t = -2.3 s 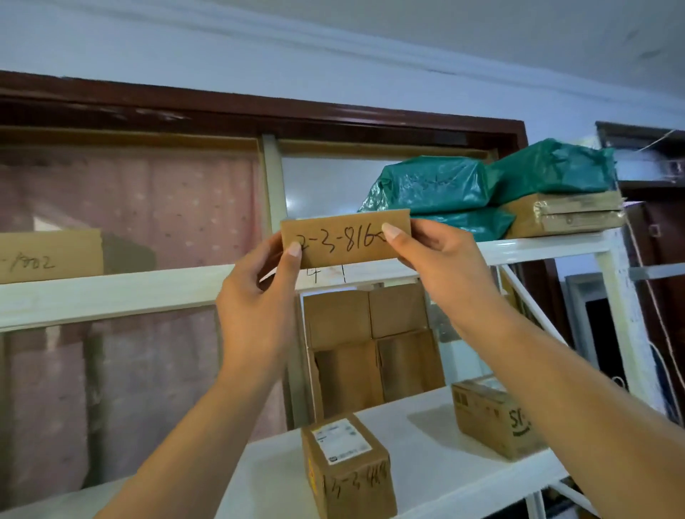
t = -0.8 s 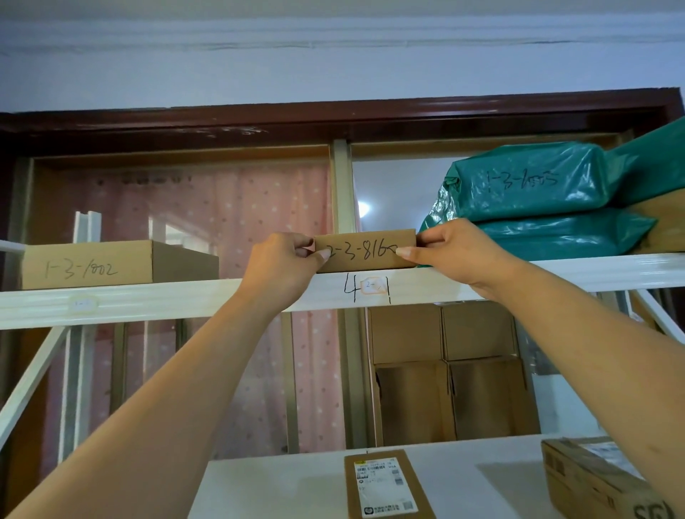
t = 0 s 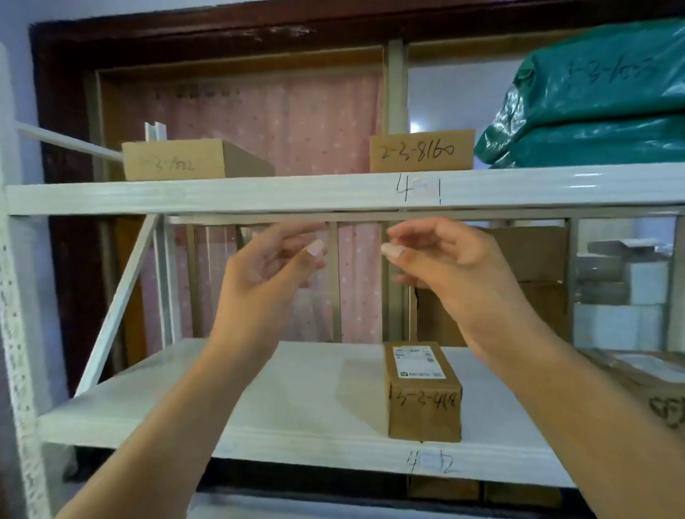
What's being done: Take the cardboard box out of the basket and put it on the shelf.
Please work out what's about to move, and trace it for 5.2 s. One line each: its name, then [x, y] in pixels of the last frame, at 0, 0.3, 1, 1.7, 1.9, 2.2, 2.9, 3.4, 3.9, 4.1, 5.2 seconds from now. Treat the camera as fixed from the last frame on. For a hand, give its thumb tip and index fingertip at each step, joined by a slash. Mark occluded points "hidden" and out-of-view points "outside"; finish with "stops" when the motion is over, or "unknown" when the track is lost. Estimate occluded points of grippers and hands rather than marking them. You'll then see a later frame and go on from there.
cardboard box marked 4-3-3007: hidden hidden outside outside outside outside outside outside [105, 513] [115, 494] [148, 454]
left hand: [314, 247]/[323, 224] [213, 408]/[229, 388] outside outside outside outside outside outside outside outside/[142, 495] [114, 469]/[125, 425]
right hand: [389, 252]/[389, 235] [241, 426]/[244, 408] outside outside outside outside outside outside outside/[152, 492] outside/[158, 467] [180, 483]/[200, 438]

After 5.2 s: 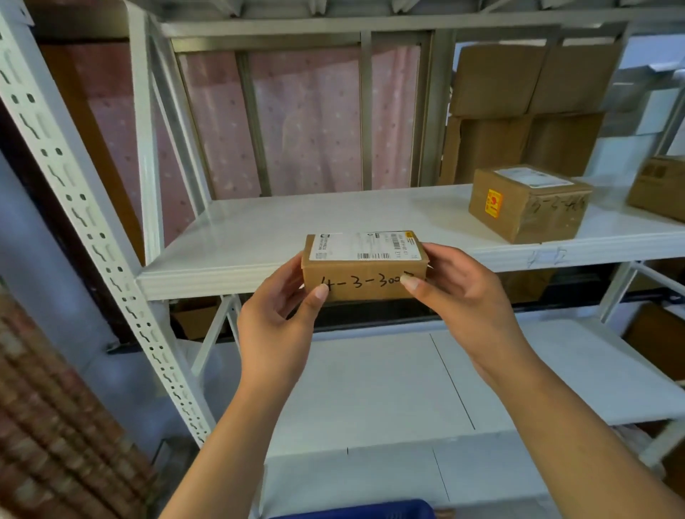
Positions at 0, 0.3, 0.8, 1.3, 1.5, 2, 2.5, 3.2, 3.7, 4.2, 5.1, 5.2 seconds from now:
cardboard box marked 4-3-3007: [364, 264] [427, 325] [549, 358] [557, 368] [520, 392] [488, 409] [488, 409] [480, 406] stops
left hand: [322, 285]/[305, 250] [376, 338]/[369, 308] [491, 355]/[481, 340] [518, 384]/[507, 368] [489, 408]/[482, 393] [454, 423]/[461, 412] [454, 421]/[464, 414] [463, 433]/[462, 423] outside outside outside outside
right hand: [406, 282]/[411, 244] [487, 316]/[476, 307] [591, 354]/[576, 335] [587, 377]/[574, 356] [548, 389]/[542, 383] [521, 403]/[509, 403] [523, 403]/[510, 402] [521, 422]/[519, 416] outside outside outside outside

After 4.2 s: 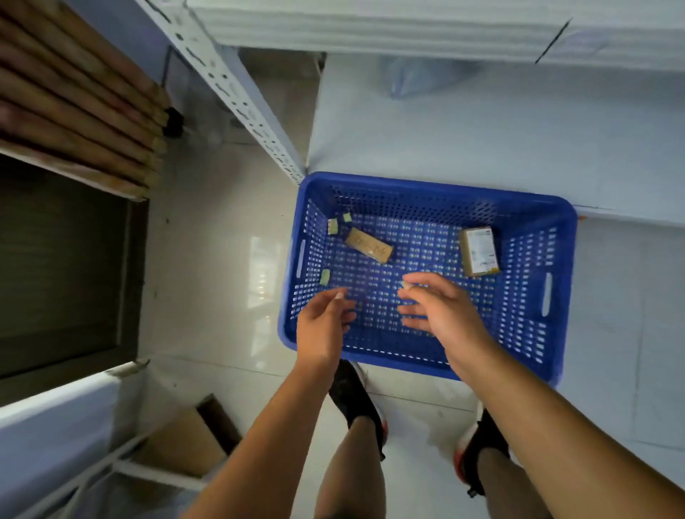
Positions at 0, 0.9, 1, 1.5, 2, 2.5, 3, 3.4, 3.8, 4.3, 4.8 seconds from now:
cardboard box marked 3-2-5187: [369, 245] [364, 246] [360, 248] [341, 195] hidden hidden hidden hidden hidden hidden hidden
left hand: [341, 295]/[349, 294] [365, 248]/[344, 234] [370, 251]/[339, 232] [341, 256]/[327, 176] unknown
right hand: [405, 286]/[400, 282] [379, 248]/[381, 253] [377, 251]/[377, 256] [386, 185]/[421, 163] unknown

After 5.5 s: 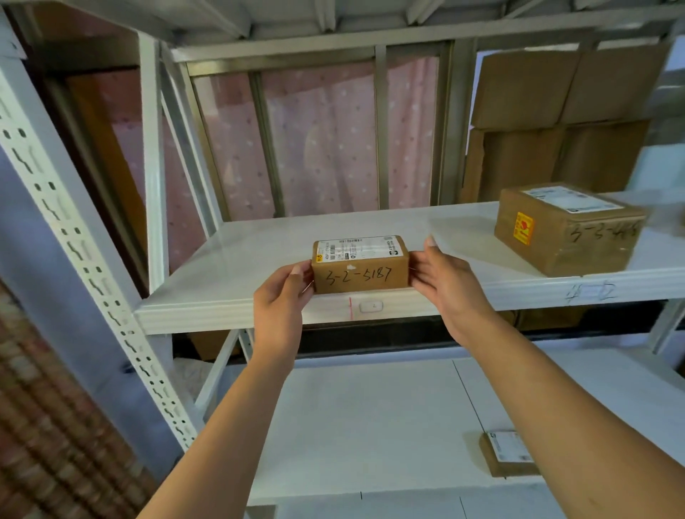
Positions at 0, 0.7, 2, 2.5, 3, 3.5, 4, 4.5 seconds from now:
cardboard box marked 4-2-2009: outside outside outside outside outside outside outside [367, 505]
left hand: [298, 268]/[317, 262] [296, 270]/[312, 264] outside outside outside outside outside [321, 473]/[340, 492]
right hand: [425, 239]/[403, 251] [416, 251]/[400, 258] outside outside outside outside outside [380, 486]/[391, 487]

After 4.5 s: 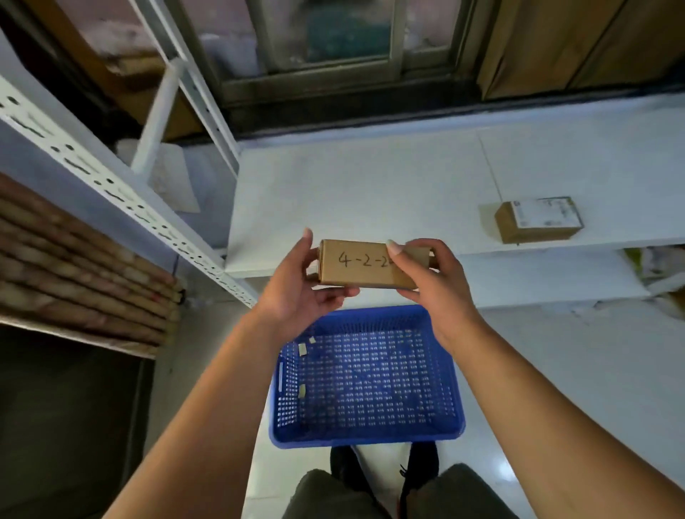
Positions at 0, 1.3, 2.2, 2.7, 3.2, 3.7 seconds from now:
cardboard box marked 4-2-2009: [374, 264] [307, 62] [370, 238] [364, 240] stops
left hand: [314, 234]/[340, 255] [267, 131]/[262, 106] [324, 245]/[334, 235] [318, 243]/[333, 234] [321, 247]/[331, 238] [323, 251]/[332, 243]
right hand: [393, 243]/[403, 247] [429, 98]/[431, 96] [421, 222]/[403, 227] [413, 227]/[396, 229] [415, 231]/[398, 232] [413, 232]/[397, 234]

